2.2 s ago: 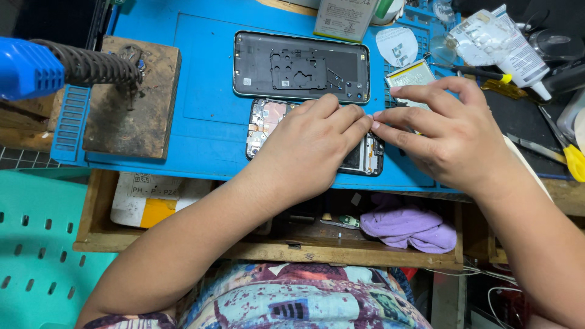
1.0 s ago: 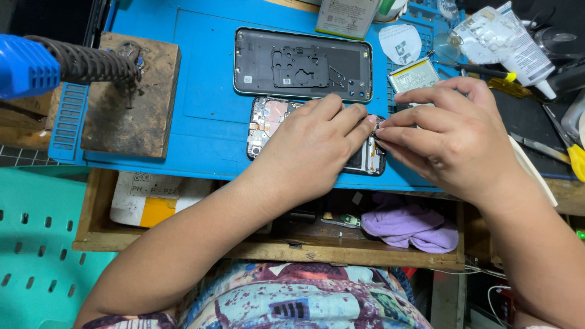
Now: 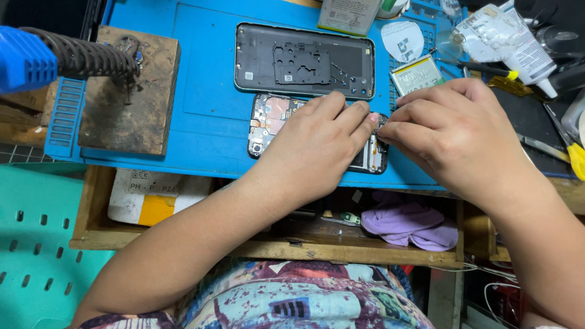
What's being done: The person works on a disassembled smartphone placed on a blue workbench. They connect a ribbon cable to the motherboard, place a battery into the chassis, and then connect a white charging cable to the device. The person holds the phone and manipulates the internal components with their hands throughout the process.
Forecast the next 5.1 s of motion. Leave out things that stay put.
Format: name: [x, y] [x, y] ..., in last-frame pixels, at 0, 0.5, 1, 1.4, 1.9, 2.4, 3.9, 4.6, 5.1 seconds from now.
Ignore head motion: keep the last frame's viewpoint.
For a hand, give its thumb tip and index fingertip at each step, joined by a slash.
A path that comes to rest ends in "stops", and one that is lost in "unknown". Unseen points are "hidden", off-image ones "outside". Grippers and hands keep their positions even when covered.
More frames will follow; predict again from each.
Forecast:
left hand: [350, 146]/[373, 112] [350, 146]/[374, 110] [351, 146]/[374, 113] [348, 150]/[373, 121] [349, 148]/[374, 118] [350, 149]/[372, 118] [357, 151]/[370, 120] [353, 154]/[374, 128] [350, 155]/[373, 129]
right hand: [392, 139]/[391, 130] [390, 135]/[397, 129] [404, 142]/[385, 127] [414, 145]/[390, 126] [407, 154]/[391, 140] [405, 152]/[386, 138] [407, 152]/[387, 135] [410, 150]/[389, 135] [405, 149]/[387, 134]

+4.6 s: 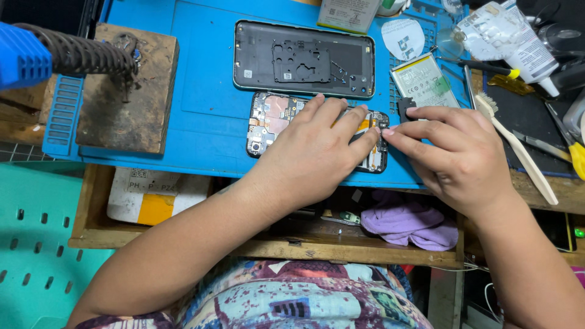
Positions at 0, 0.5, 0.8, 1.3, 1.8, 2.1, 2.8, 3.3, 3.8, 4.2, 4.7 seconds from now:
small black plastic speaker cover: [407, 109] [407, 109] [407, 109] [407, 109] [407, 109] [407, 109] [407, 109] [407, 109] [407, 109] [407, 109] [414, 130]
left hand: [351, 154]/[372, 128] [348, 155]/[371, 129] [349, 155]/[371, 128] [352, 155]/[371, 132] [351, 152]/[371, 127] [355, 150]/[372, 123] [354, 147]/[367, 112] [351, 149]/[369, 116] [350, 146]/[367, 106] [349, 143]/[366, 105] [348, 150]/[368, 125]
right hand: [408, 150]/[388, 135] [403, 150]/[385, 134] [405, 144]/[385, 130] [396, 150]/[386, 133] [398, 146]/[385, 132] [404, 143]/[386, 131] [400, 140]/[383, 121] [421, 121]/[396, 110] [427, 118]/[399, 102] [416, 162]/[415, 117] [417, 160]/[410, 113]

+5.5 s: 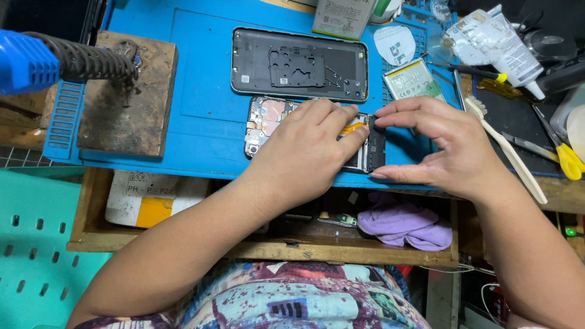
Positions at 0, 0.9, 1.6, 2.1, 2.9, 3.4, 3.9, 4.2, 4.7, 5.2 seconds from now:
silver battery with green tab: [416, 88] [416, 88] [408, 95] [367, 133] [310, 137] [312, 136] [316, 140] stops
small black plastic speaker cover: [377, 143] [409, 158] [384, 171] stops
left hand: [344, 152]/[361, 126] [346, 153]/[364, 122] [261, 118]/[289, 42] [246, 148]/[258, 107] [253, 154]/[264, 116] [260, 154]/[269, 114] [280, 160]/[290, 133] stops
right hand: [379, 175]/[383, 124] [411, 191]/[413, 148] [399, 122]/[426, 90] [391, 158]/[386, 123] [341, 167]/[321, 143] [333, 168]/[313, 145] [306, 95]/[303, 82] [290, 95]/[289, 83] [293, 103]/[292, 86] [306, 114]/[288, 106]

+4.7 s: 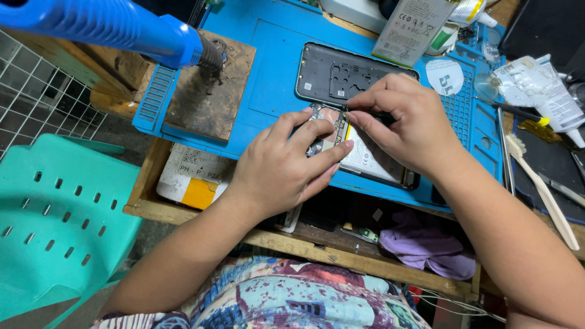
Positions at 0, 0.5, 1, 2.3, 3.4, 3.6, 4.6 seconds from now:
left hand: [334, 166]/[350, 146] [335, 165]/[348, 145] [334, 165]/[347, 146] [333, 165]/[346, 144] [331, 161]/[338, 125] [330, 162]/[340, 127] [347, 175]/[356, 136]
right hand: [352, 120]/[354, 105] [362, 130]/[349, 121] [369, 128]/[348, 122] [370, 135]/[344, 125] [384, 147]/[370, 130] [435, 156]/[426, 134] [438, 201]/[458, 148]

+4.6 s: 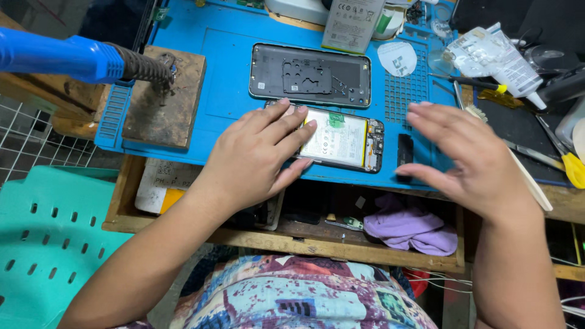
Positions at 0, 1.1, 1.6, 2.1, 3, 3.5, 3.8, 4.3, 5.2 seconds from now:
opened smartphone chassis: [320, 137] [319, 132] [348, 133] [341, 143] [348, 147] stops
silver battery with green tab: [334, 138] [335, 132] [359, 130] [356, 140] [369, 143] stops
left hand: [310, 160]/[312, 122] [317, 158]/[319, 124] [324, 150]/[324, 77] [308, 152]/[330, 134] [325, 154]/[338, 135] stops
right hand: [402, 174]/[410, 120] [363, 165]/[349, 136] [401, 152]/[387, 128] [390, 160]/[391, 131] outside outside outside outside outside

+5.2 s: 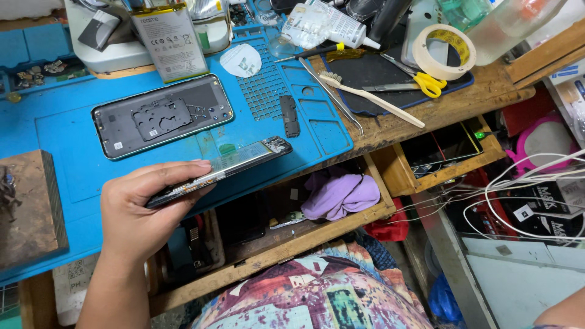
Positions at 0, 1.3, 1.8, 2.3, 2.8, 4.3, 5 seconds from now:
opened smartphone chassis: [221, 171] [219, 172] [221, 172] [221, 174] [216, 176] [211, 196] [230, 179]
silver battery with green tab: [238, 157] [236, 158] [239, 159] [237, 160] [228, 165] [230, 186] [235, 170]
white charging cable: [548, 174] hidden hidden hidden [392, 154] [331, 176] [328, 178]
left hand: [204, 190]/[203, 168] [200, 192]/[199, 170] [201, 193]/[201, 171] [203, 194]/[201, 174] [195, 198]/[194, 178] [191, 213]/[185, 193] [184, 200]/[189, 180]

